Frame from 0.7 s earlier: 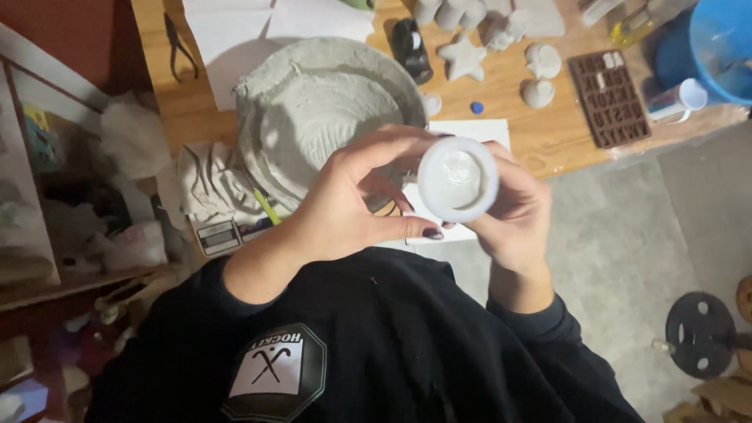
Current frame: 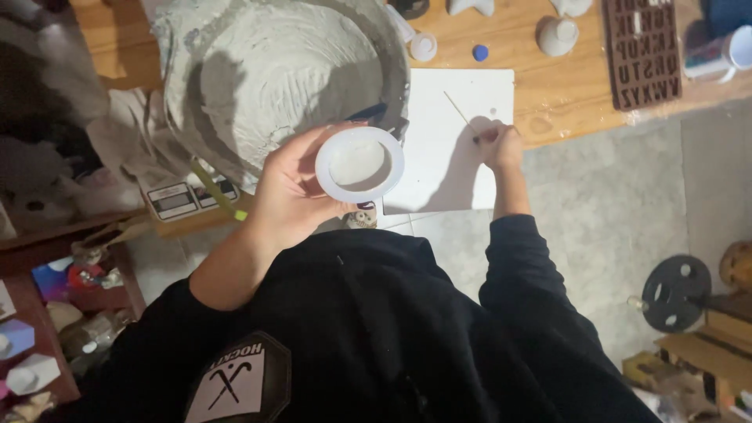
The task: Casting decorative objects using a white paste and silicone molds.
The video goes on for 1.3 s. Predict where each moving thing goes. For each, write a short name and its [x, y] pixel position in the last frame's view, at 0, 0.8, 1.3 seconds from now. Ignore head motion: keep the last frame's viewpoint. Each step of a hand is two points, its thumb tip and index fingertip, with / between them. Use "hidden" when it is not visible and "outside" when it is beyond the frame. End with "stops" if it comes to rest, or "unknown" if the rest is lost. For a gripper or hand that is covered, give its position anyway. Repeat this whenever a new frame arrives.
round translucent silicone mold: [358, 165] [378, 136] [381, 145]
thin wooden stick: [468, 122] [592, 159] [571, 149]
left hand: [360, 207]/[345, 124] [380, 176]/[369, 102] [381, 183]/[373, 106]
right hand: [483, 136]/[484, 134] [639, 163]/[601, 143] [516, 134]/[481, 143]

